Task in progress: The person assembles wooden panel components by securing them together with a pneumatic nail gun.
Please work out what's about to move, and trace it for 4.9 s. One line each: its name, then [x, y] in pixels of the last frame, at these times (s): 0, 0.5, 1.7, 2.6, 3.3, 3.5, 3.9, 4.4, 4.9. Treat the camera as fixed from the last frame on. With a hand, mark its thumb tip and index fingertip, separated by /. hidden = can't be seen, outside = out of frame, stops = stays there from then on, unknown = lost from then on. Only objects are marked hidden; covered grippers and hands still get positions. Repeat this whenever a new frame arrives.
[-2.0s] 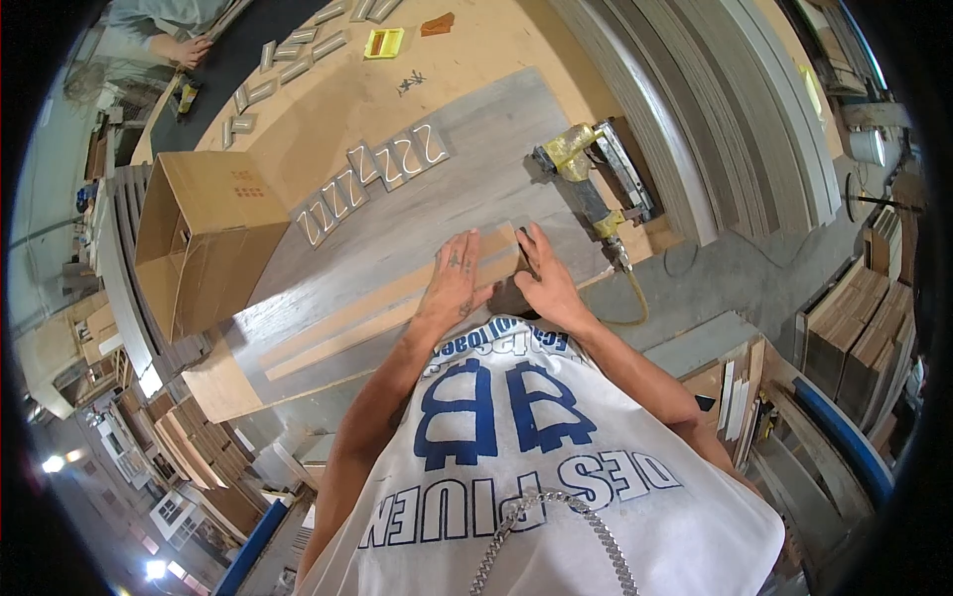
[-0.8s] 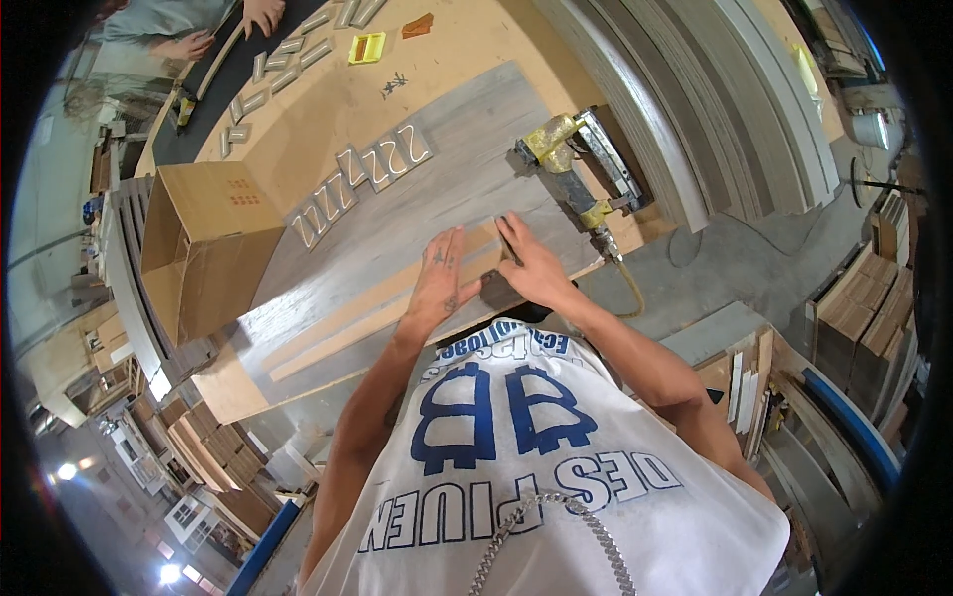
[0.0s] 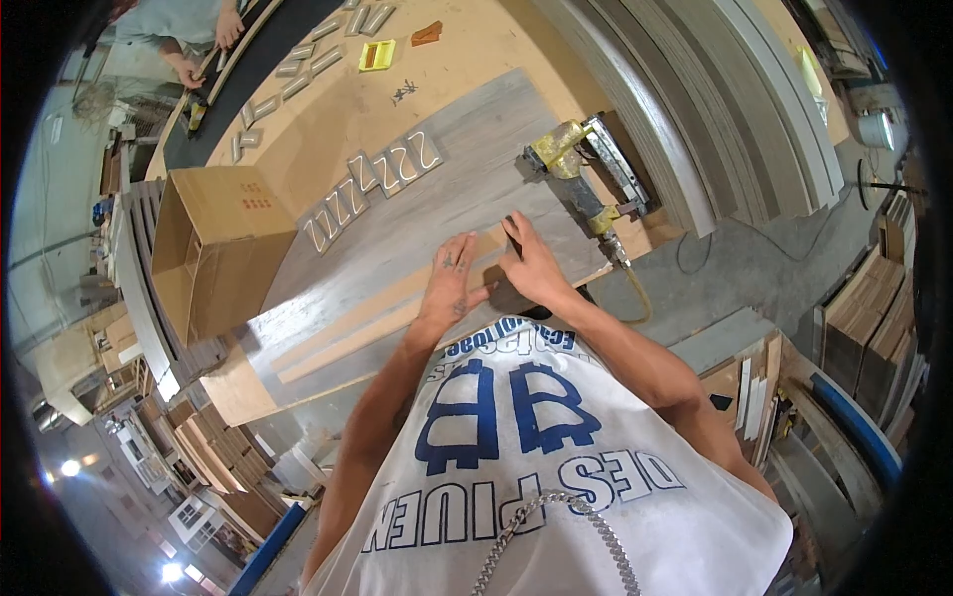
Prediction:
long tan and gray wooden strip assembly: [384, 308] [389, 309] [370, 322] [368, 318] [370, 318] [370, 318] [375, 317] [388, 306] [392, 303]
left hand: [487, 291]/[474, 234] [488, 291]/[473, 234] [495, 289]/[469, 234] [502, 282]/[473, 232] [506, 286]/[477, 235] [505, 284]/[477, 234] [509, 282]/[478, 230] [516, 274]/[490, 210] [514, 278]/[488, 215]
right hand: [503, 258]/[518, 212] [523, 290]/[532, 240] [529, 262]/[478, 222] [527, 272]/[473, 221] [527, 272]/[470, 222] [527, 272]/[471, 222] [526, 273]/[481, 217] [538, 268]/[553, 217] [524, 284]/[535, 234]

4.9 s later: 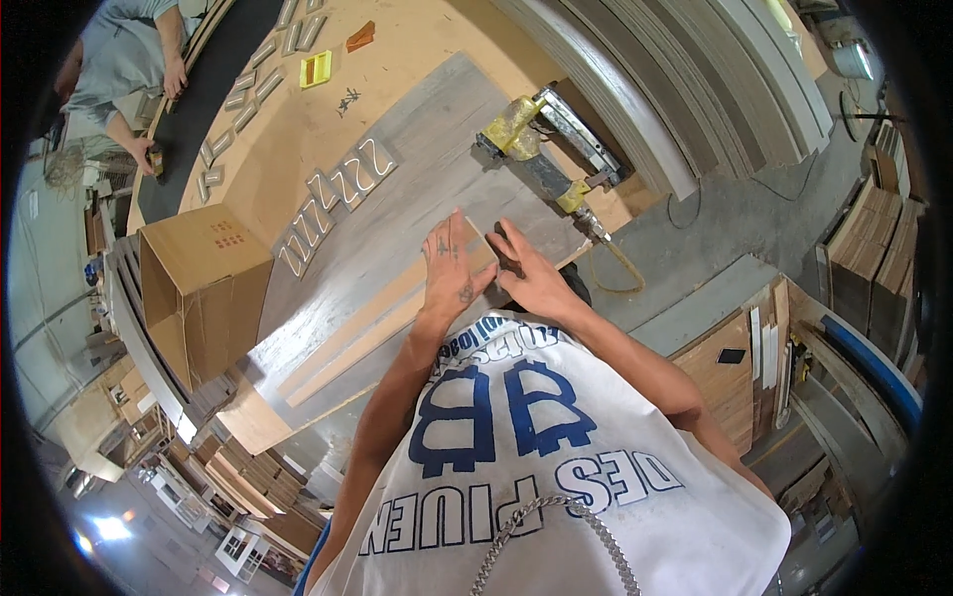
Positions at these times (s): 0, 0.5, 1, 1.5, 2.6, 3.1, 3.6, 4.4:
right hand: [503, 275]/[508, 221] [498, 272]/[498, 214] [499, 272]/[499, 213] [491, 271]/[495, 216] [490, 275]/[498, 223] [498, 275]/[501, 224] [512, 296]/[510, 243] [483, 251]/[487, 201]

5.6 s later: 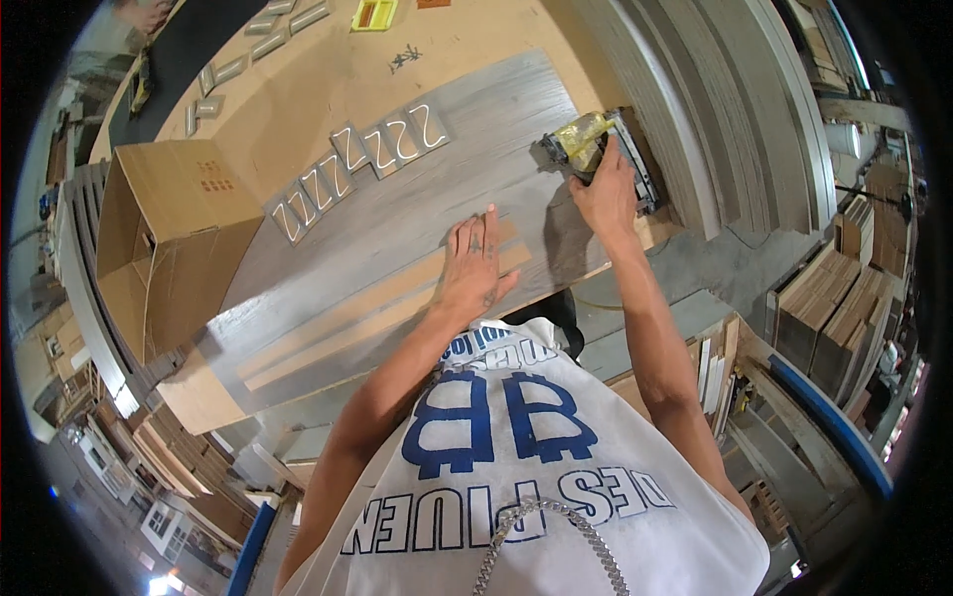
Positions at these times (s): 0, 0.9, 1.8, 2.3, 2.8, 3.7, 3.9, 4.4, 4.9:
yellow pneumatic nail gun: [596, 149] [574, 286] [564, 279] [560, 277] [557, 274] [556, 268] [555, 255] [556, 253] [604, 192]
left hand: [516, 274]/[486, 206] [516, 277]/[501, 218] stops
right hand: [576, 181]/[615, 136] [564, 314]/[574, 307] [552, 307]/[566, 294] [547, 304]/[564, 291] [546, 302]/[562, 288] [544, 296]/[561, 283] [542, 281]/[559, 268] [541, 278]/[557, 265] [605, 234]/[626, 198]

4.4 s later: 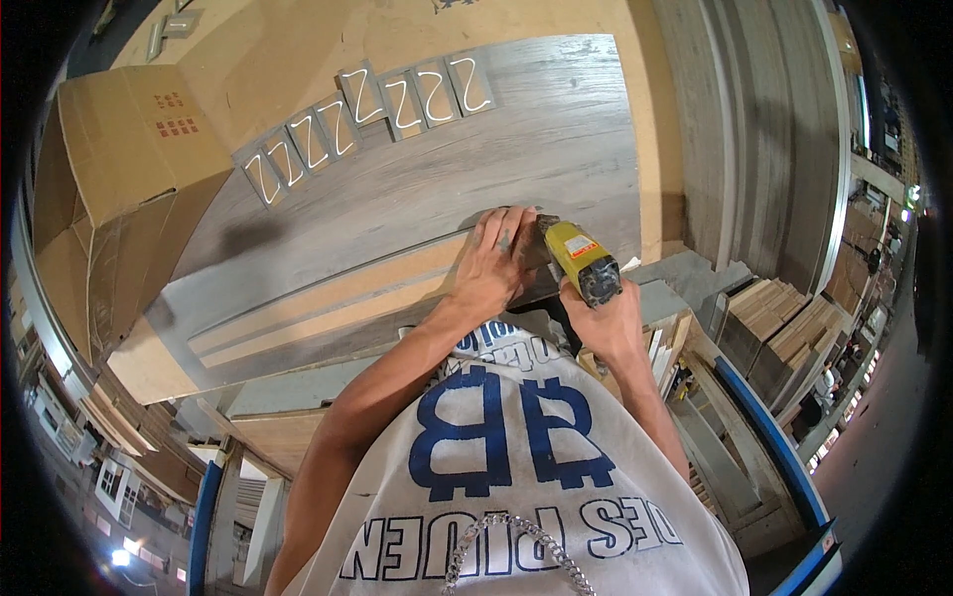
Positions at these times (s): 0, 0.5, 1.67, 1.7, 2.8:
yellow pneumatic nail gun: [581, 259] [629, 200] [574, 315] [572, 314] [548, 307]
left hand: [528, 273]/[532, 210] [524, 266]/[522, 199] [503, 274]/[493, 209] [503, 274]/[493, 209] [495, 262]/[493, 206]
right hand: [565, 285]/[578, 271] [621, 242]/[649, 211] [567, 343]/[573, 330] [562, 343]/[568, 331] [537, 338]/[552, 320]

